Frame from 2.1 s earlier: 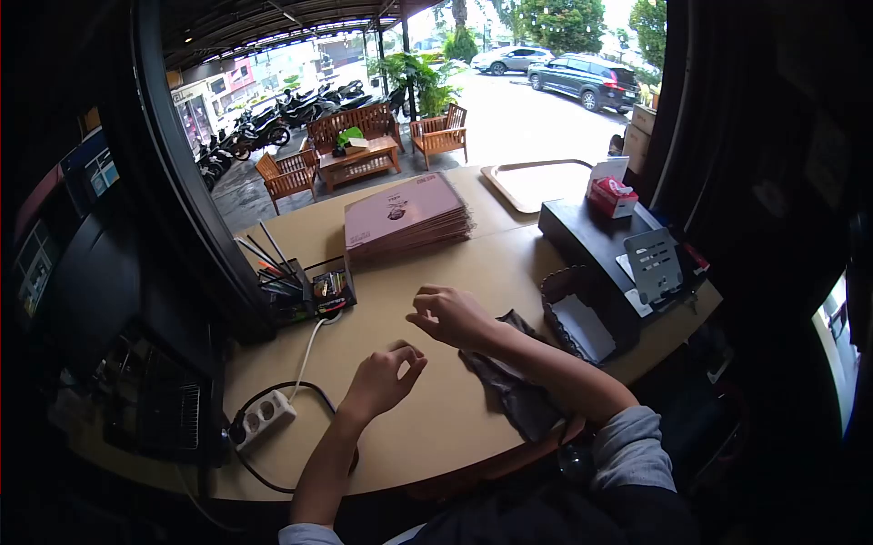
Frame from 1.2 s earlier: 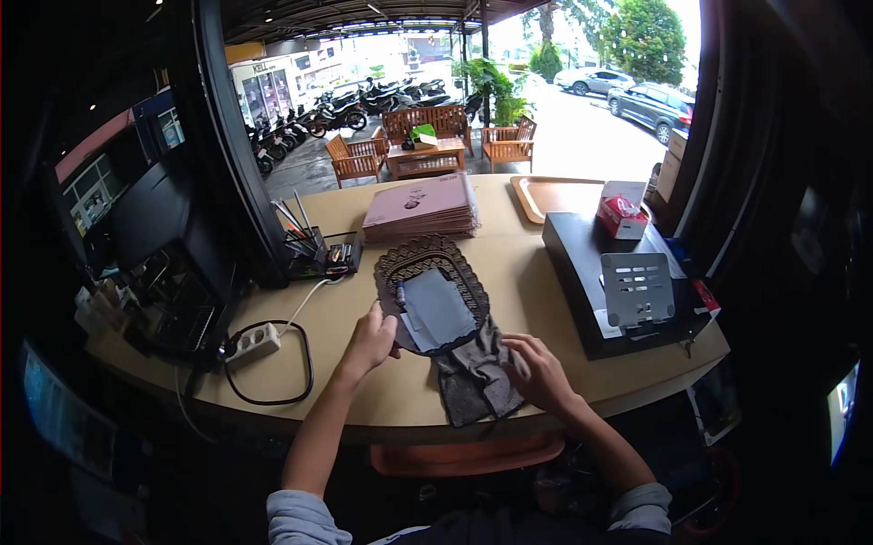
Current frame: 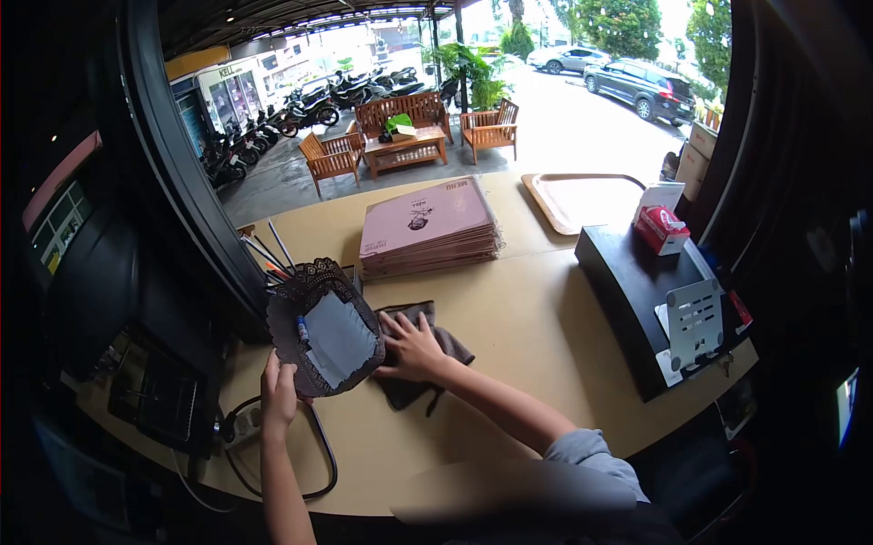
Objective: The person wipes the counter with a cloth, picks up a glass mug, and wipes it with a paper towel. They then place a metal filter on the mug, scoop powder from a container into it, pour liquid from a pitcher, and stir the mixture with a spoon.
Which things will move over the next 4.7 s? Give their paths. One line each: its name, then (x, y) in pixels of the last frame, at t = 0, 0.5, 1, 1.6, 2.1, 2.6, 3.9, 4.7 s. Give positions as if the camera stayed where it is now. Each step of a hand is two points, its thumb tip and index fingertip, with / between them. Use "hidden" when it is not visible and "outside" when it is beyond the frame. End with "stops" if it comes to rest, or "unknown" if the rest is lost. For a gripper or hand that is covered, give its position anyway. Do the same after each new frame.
dark brown cloth: (420, 354) (539, 286) (596, 375) (533, 300) (614, 390) (621, 420) (323, 488) (635, 443)
dark lace-pattern basket with papers: (325, 330) (344, 334) (414, 346) (394, 341) (553, 299) (576, 302) stops
looped black power cable: (281, 450) (281, 450) (281, 450) (281, 450) (281, 450) (281, 450) (258, 440) (280, 452)
left hand: (289, 357)/(296, 343) (302, 361)/(308, 341) (362, 367)/(372, 356) (346, 364)/(354, 347) (511, 305)/(509, 294) (535, 304)/(507, 282) (259, 471)/(255, 466) (333, 503)/(324, 493)
right hand: (374, 368)/(376, 329) (511, 270)/(533, 250) (583, 354)/(580, 338) (508, 292)/(514, 271) (597, 393)/(607, 363) (606, 438)/(610, 410) (300, 513)/(279, 494) (615, 449)/(620, 428)

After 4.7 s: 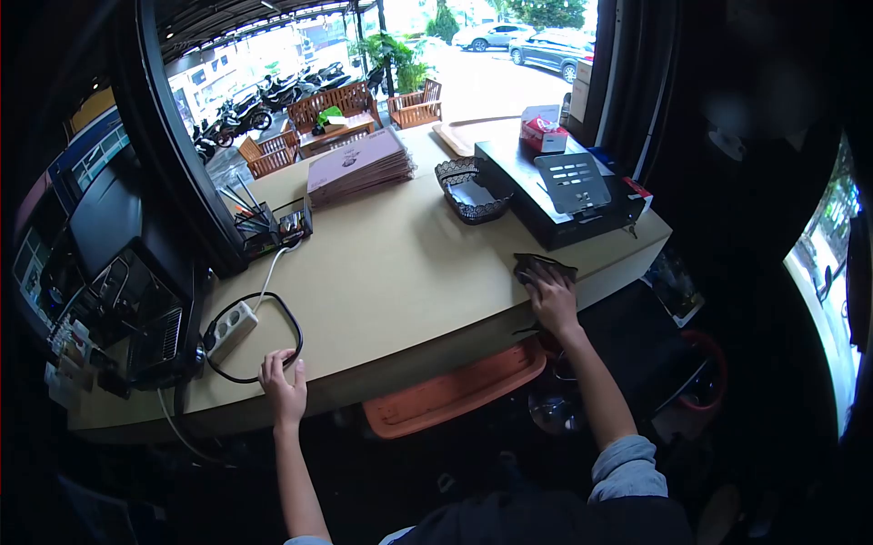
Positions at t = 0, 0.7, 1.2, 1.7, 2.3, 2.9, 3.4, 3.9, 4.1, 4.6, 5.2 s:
dark brown cloth: (546, 277) (603, 322) (643, 348) (629, 364) (622, 363) (615, 343) (526, 314) (428, 301) (429, 306) (455, 284) (376, 234)
left hand: (298, 360)/(290, 350) (654, 369)/(656, 352) (641, 329)/(637, 323) (633, 326)/(632, 320) (613, 334)/(612, 331) (569, 308)/(570, 305) (431, 290)/(427, 285) (354, 313)/(355, 306) (369, 328)/(365, 312) (386, 256)/(376, 238) (272, 360)/(269, 356)
right hand: (529, 284)/(529, 268) (615, 310)/(614, 299) (669, 330)/(664, 328) (653, 343)/(653, 334) (668, 333)/(666, 326) (667, 312)/(667, 305) (582, 237)/(580, 228) (482, 270)/(479, 267) (487, 290)/(478, 277) (486, 256)/(481, 231) (347, 234)/(349, 214)

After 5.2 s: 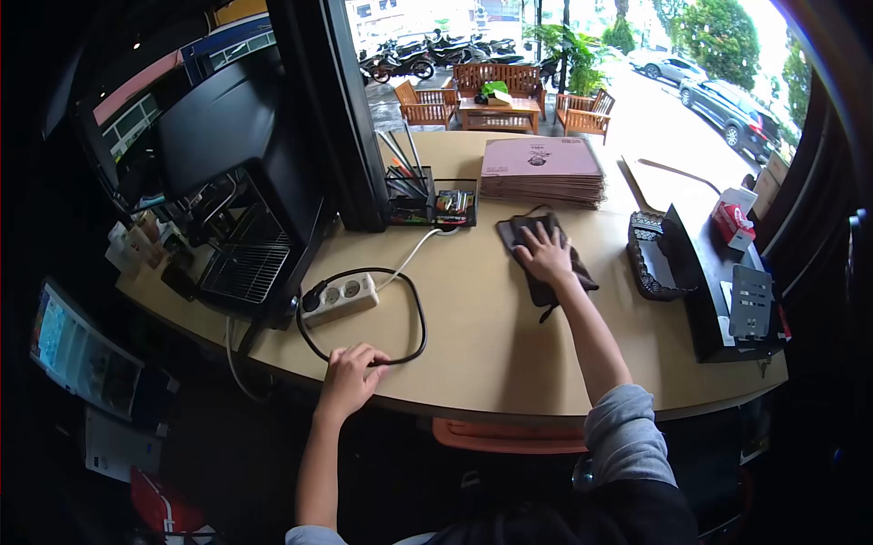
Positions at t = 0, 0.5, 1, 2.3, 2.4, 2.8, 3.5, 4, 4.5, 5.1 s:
dark brown cloth: (546, 259) (420, 380) (655, 358) (777, 373) (778, 374) (778, 375) (667, 363) (582, 289) (542, 339) (542, 339)
dark lace-pattern basket with papers: (662, 256) (662, 256) (662, 256) (662, 256) (662, 256) (662, 256) (662, 256) (662, 256) (663, 257) (632, 230)
left hand: (384, 366)/(382, 359) (383, 331)/(381, 325) (458, 340)/(453, 322) (736, 379)/(743, 370) (739, 379)/(745, 371) (720, 383)/(727, 375) (537, 368)/(540, 353) (411, 366)/(406, 345) (542, 323)/(541, 300) (593, 315)/(594, 296)
right hand: (516, 246)/(524, 223) (381, 405)/(358, 383) (634, 340)/(651, 318) (770, 376)/(772, 362) (776, 373)/(778, 360) (774, 379)/(778, 370) (652, 353)/(659, 327) (551, 268)/(558, 246) (624, 264)/(642, 249) (657, 253)/(652, 250)

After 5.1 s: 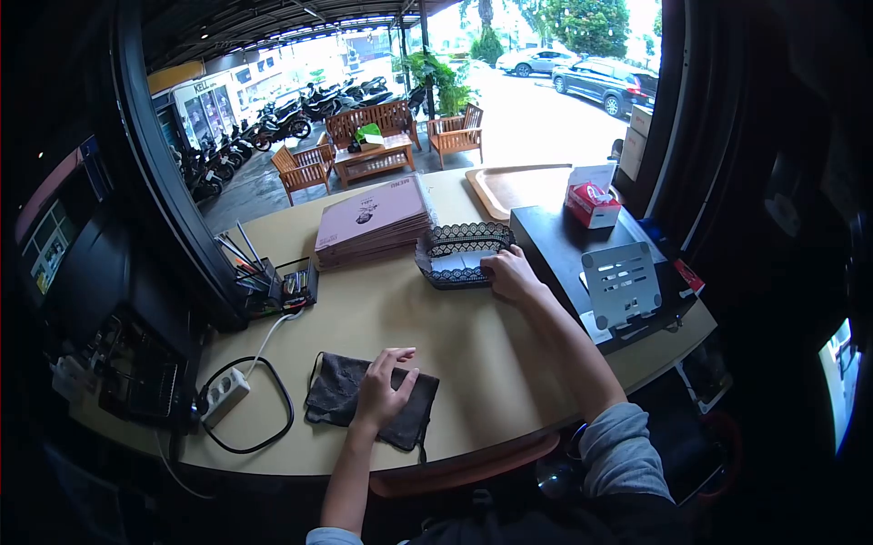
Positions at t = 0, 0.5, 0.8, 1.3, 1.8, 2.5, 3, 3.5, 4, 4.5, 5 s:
dark brown cloth: (368, 398) (368, 398) (368, 398) (404, 300) (297, 388) (484, 396) (479, 438) (491, 428) (429, 437) (339, 415) (387, 532)
looped black power cable: (247, 405) (247, 405) (247, 405) (244, 406) (226, 394) (242, 400) stops
left hand: (415, 366)/(412, 348) (409, 375)/(404, 355) (360, 376)/(354, 362) (264, 444)/(260, 427) (210, 422)/(208, 413) (271, 448)/(253, 431) (395, 466)/(387, 448) (367, 485)/(356, 468) (294, 514)/(277, 501) (276, 514)/(261, 500) (339, 526)/(324, 512)
right hand: (493, 272)/(487, 271) (512, 267)/(504, 261) (424, 317)/(411, 289) (384, 305)/(391, 278) (284, 402)/(274, 380) (464, 391)/(484, 358) (481, 445)/(476, 426) (479, 432)/(483, 414) (433, 441)/(433, 407) (320, 419)/(315, 389) (383, 501)/(379, 494)

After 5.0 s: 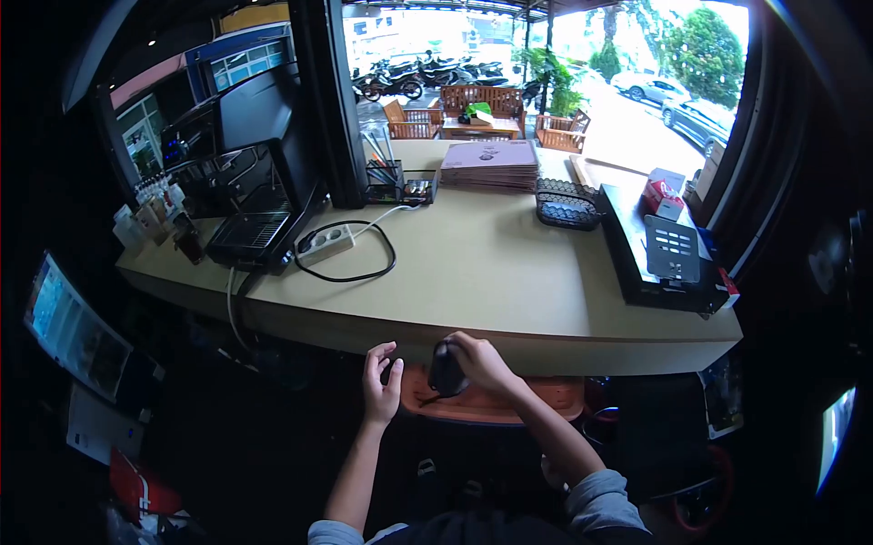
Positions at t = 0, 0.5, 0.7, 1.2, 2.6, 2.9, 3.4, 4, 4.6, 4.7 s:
dark brown cloth: (446, 369) (334, 397) (253, 428) (154, 425) (155, 259) (165, 269) stops
left hand: (401, 359)/(394, 342) (299, 399)/(305, 397) (216, 416)/(221, 412) (132, 421)/(129, 415) (136, 267)/(136, 264) (148, 261)/(149, 254) (155, 260)/(155, 261) (186, 252)/(190, 230) (181, 252)/(186, 234) (177, 254)/(184, 235)
right hand: (451, 346)/(448, 342) (335, 374)/(330, 366) (249, 401)/(227, 380) (138, 411)/(140, 409) (144, 262)/(145, 259) (156, 258)/(159, 253) (159, 265)/(161, 263) (180, 254)/(191, 235) (175, 254)/(184, 237) (171, 255)/(180, 238)

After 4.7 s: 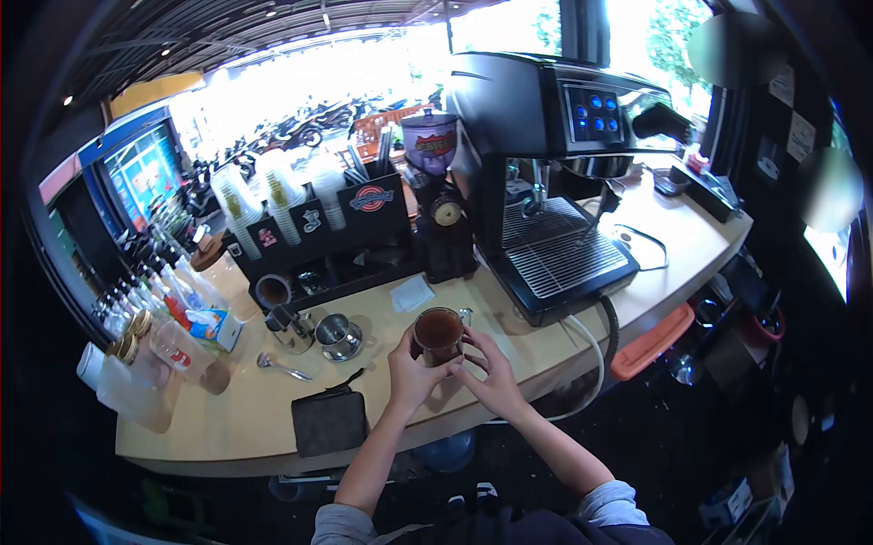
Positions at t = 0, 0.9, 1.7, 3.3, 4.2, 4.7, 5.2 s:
glass mug of coffee: (439, 337) (679, 360) (713, 269) (682, 225) (683, 226) (683, 226) hidden
left hand: (461, 357)/(431, 320) (694, 383)/(687, 344) (728, 278)/(714, 257) (696, 230)/(676, 213) (676, 367)/(669, 367) (671, 435)/(664, 441) (673, 503)/(671, 507)
right hand: (453, 366)/(465, 322) (700, 377)/(713, 348) (730, 275)/(730, 258) (693, 221)/(685, 211) (698, 320)/(699, 326) (671, 351)/(672, 353) (637, 451)/(638, 444)

